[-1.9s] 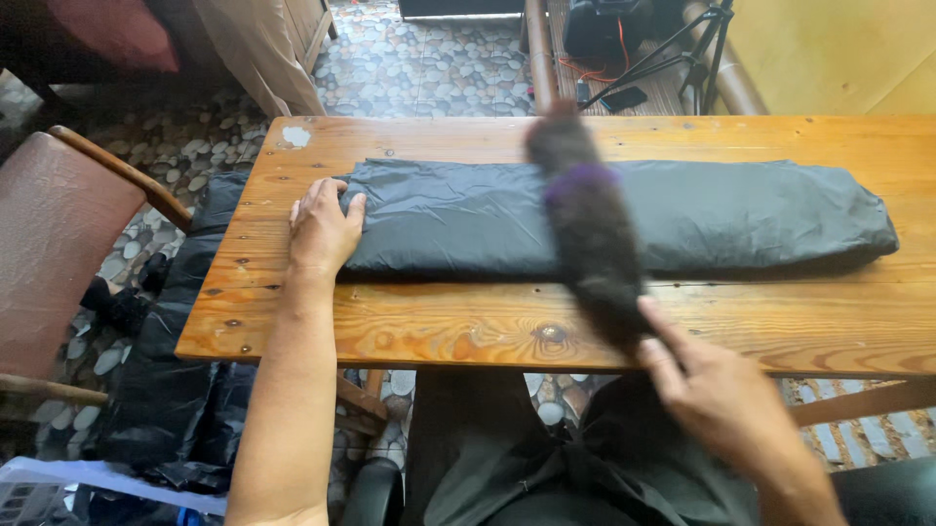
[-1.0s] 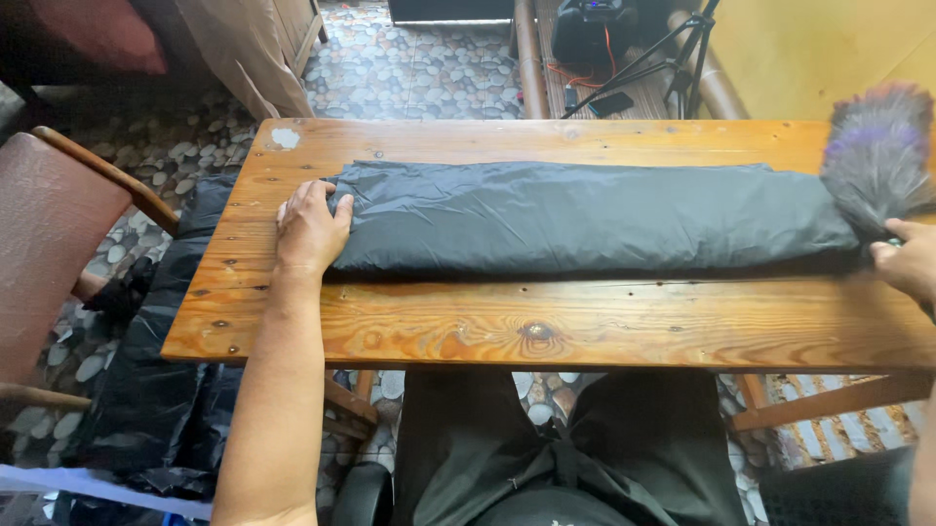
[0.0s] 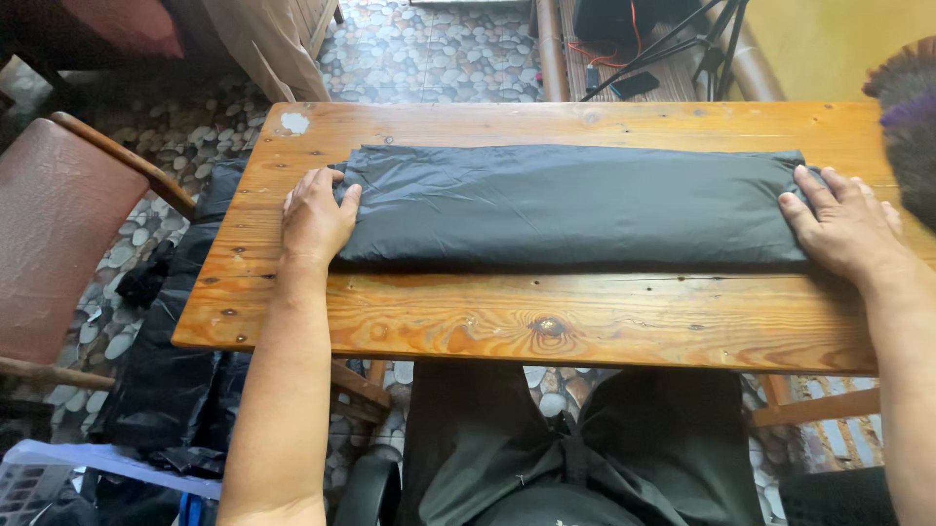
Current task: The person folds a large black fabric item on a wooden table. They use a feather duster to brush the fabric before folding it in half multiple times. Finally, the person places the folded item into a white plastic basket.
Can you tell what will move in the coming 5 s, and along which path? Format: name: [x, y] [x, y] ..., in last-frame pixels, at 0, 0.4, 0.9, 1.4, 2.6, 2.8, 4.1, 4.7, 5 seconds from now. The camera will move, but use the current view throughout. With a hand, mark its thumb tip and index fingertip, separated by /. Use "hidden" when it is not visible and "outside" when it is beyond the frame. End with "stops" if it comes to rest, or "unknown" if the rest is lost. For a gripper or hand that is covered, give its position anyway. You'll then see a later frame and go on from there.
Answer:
black folded fabric: [600, 206] [602, 208] [611, 209] [587, 209] [591, 208] [592, 207] [578, 209] stops
left hand: [357, 188]/[342, 180] [357, 188]/[343, 181] [355, 188]/[342, 180] [444, 190]/[431, 164] [401, 206]/[378, 176] [402, 208]/[379, 176] [391, 205]/[378, 179] [334, 225]/[284, 232] [324, 211]/[275, 234]
right hand: [784, 199]/[798, 173] [781, 195]/[801, 163] [437, 212]/[446, 176] [437, 225]/[445, 192] [756, 182]/[767, 161] [756, 185]/[768, 162] [395, 213]/[399, 184] stops

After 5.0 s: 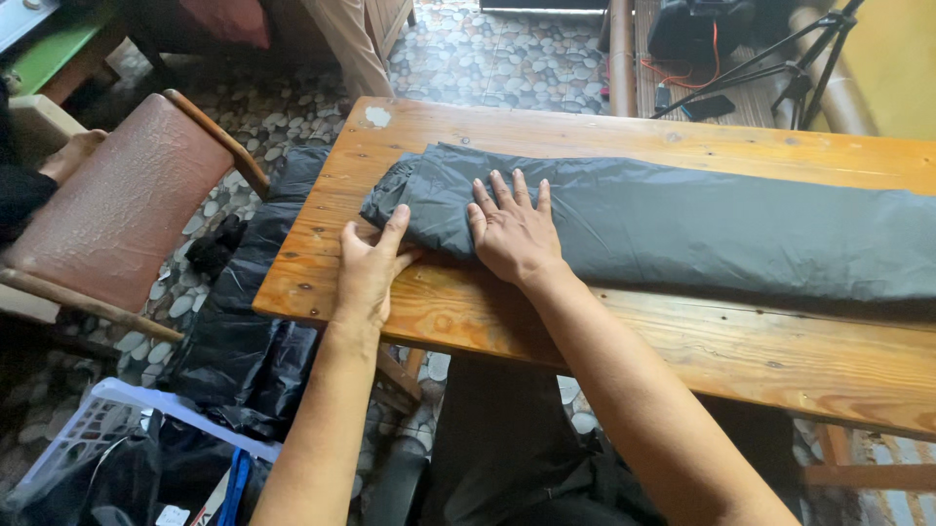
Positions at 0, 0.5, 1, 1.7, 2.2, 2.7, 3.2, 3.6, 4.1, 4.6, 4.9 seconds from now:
black folded fabric: [658, 228] [659, 226] [670, 228] [690, 231] [699, 231] [701, 233] [709, 231] stops
left hand: [410, 201]/[355, 219] [470, 204]/[421, 193] [467, 224]/[444, 186] [473, 257]/[479, 194] [519, 184]/[508, 156] [523, 228]/[523, 179] [501, 185]/[510, 153] [486, 199]/[462, 194] [520, 201]/[493, 188] [535, 202]/[489, 188] [522, 212]/[488, 197]
right hand: [469, 208]/[476, 186] [468, 211]/[477, 184] [470, 214]/[478, 184] [505, 164]/[546, 149] [519, 197]/[540, 157] [480, 187]/[506, 155] [492, 197]/[509, 169] [492, 214]/[498, 184] [517, 194]/[517, 162] [523, 186]/[521, 154] [559, 191]/[558, 163]

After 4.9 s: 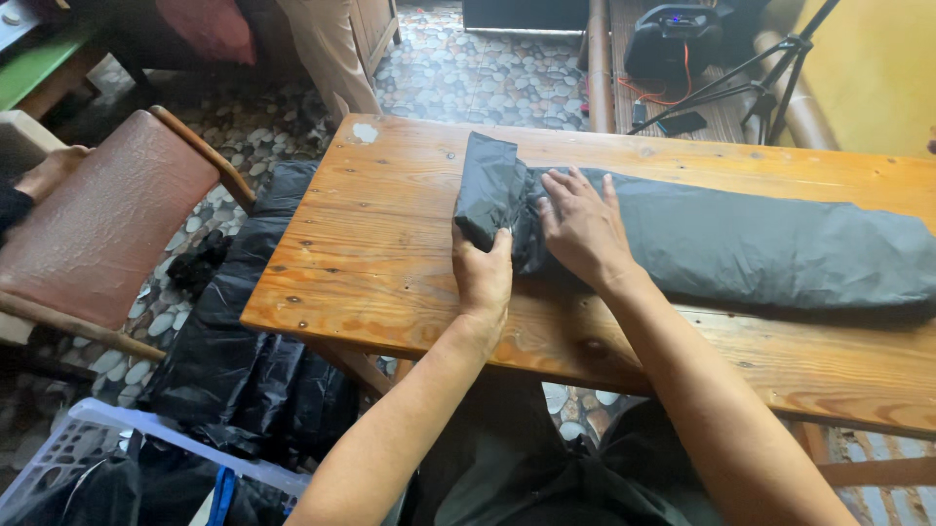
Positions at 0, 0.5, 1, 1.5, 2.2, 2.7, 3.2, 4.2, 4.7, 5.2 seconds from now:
black folded fabric: [687, 241] [704, 242] [728, 245] [728, 247] [733, 246] stops
left hand: [506, 224]/[473, 210] [511, 226]/[478, 192] [543, 249]/[523, 187] [539, 251]/[519, 189] [526, 267]/[539, 206] [531, 269]/[549, 214] [522, 269]/[543, 214] [585, 208]/[586, 179] [607, 215]/[591, 194] [609, 216]/[592, 192]
right hand: [540, 204]/[540, 177] [533, 221]/[536, 198] [540, 230]/[539, 204] [584, 176]/[573, 170] [570, 207]/[587, 165] [579, 208]/[600, 176] [580, 213]/[602, 173] [588, 221]/[595, 189] [649, 213]/[638, 183] [601, 256]/[602, 220]

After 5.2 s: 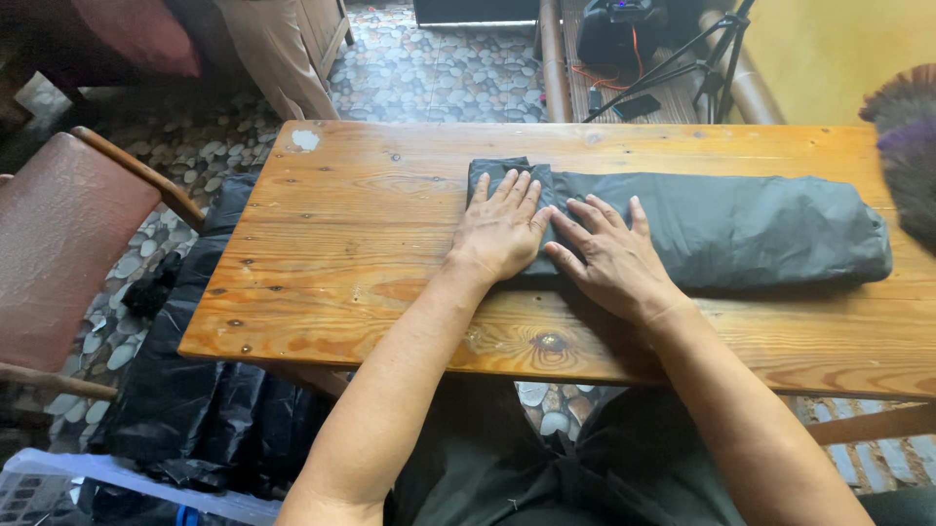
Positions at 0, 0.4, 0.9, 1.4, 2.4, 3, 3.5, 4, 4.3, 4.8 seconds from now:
left hand: [553, 208]/[538, 185] [555, 211]/[537, 186] [552, 219]/[536, 185] [549, 227]/[584, 201] [575, 241]/[583, 208] [566, 218]/[556, 171] [547, 291]/[525, 201] [507, 279]/[520, 204] [512, 277]/[491, 187] [490, 279]/[487, 205]
right hand: [548, 250]/[548, 213] [545, 260]/[547, 216] [710, 215]/[726, 181] [706, 211]/[721, 186] [606, 227]/[598, 190] [563, 241]/[559, 209] [564, 239]/[557, 206] [571, 217]/[557, 224] [557, 231]/[552, 223] [557, 233]/[553, 222]

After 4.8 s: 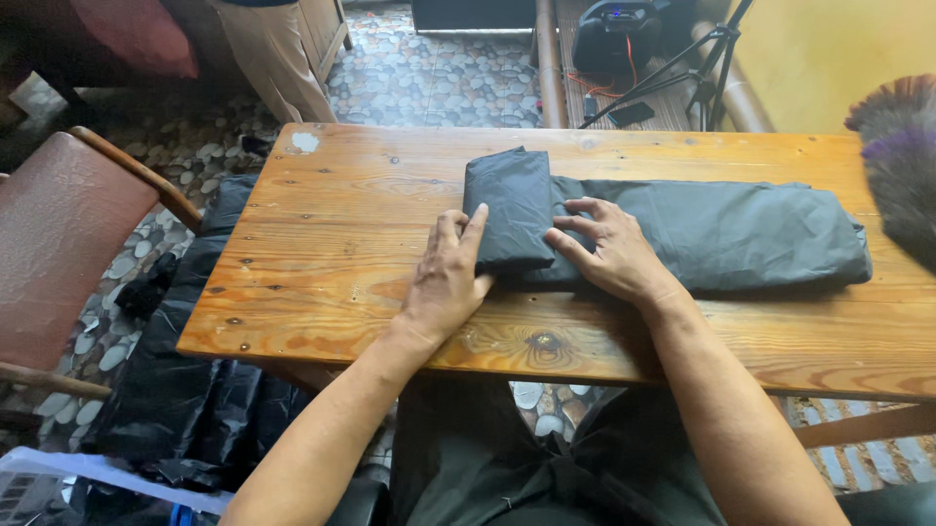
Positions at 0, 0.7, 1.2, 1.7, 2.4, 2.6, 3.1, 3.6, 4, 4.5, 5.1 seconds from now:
left hand: [487, 280]/[484, 207] [470, 274]/[492, 235] [472, 280]/[495, 230] [477, 284]/[500, 237] [534, 231]/[521, 197] [535, 232]/[522, 198] [538, 208]/[542, 176] [543, 212]/[538, 181] [545, 219]/[546, 182] [584, 225]/[542, 184] [584, 229]/[556, 187]
right hand: [553, 235]/[549, 225] [552, 238]/[550, 225] [543, 250]/[554, 220] [549, 253]/[547, 202] [548, 253]/[548, 211] [545, 251]/[547, 209] [547, 254]/[550, 212] [552, 242]/[553, 209] [611, 230]/[618, 199] [680, 222]/[680, 192] [724, 216]/[740, 192]

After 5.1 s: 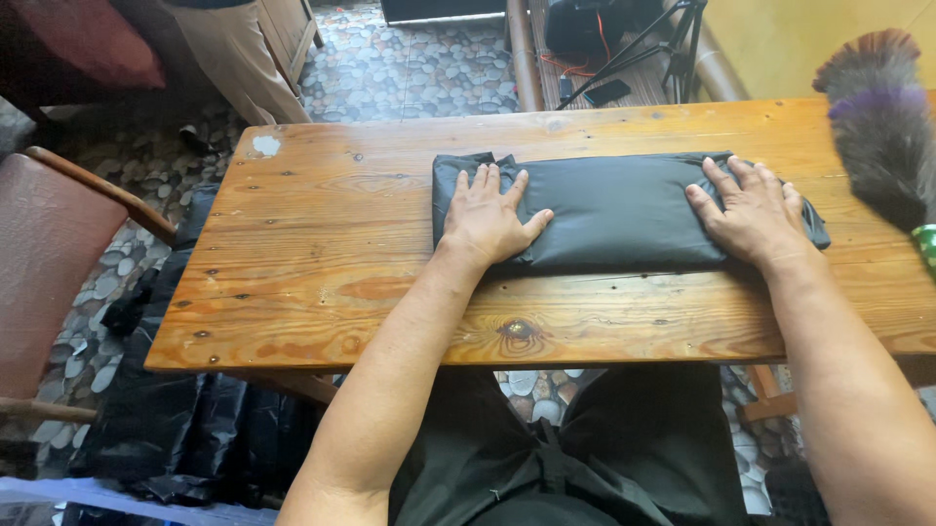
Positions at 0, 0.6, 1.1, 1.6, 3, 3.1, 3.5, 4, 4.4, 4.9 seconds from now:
black folded fabric: [626, 212] [627, 212] [629, 213] [628, 211] [656, 195] [658, 194] [648, 195] [548, 193] [548, 193] [545, 204]
left hand: [551, 213]/[522, 173] [552, 215]/[523, 175] [552, 215]/[522, 175] [550, 214]/[521, 175] [552, 207]/[533, 166] [552, 208]/[540, 175] [552, 215]/[563, 178] [554, 221]/[569, 201] [544, 231]/[527, 169] [521, 276]/[507, 199]
right hand: [690, 190]/[706, 164] [709, 182]/[714, 158] [774, 177]/[776, 178] [765, 239]/[764, 257] [659, 220]/[691, 209] [657, 223]/[689, 204] [635, 212]/[671, 206] [642, 257]/[611, 196] [590, 249]/[545, 175] [580, 249]/[547, 177]

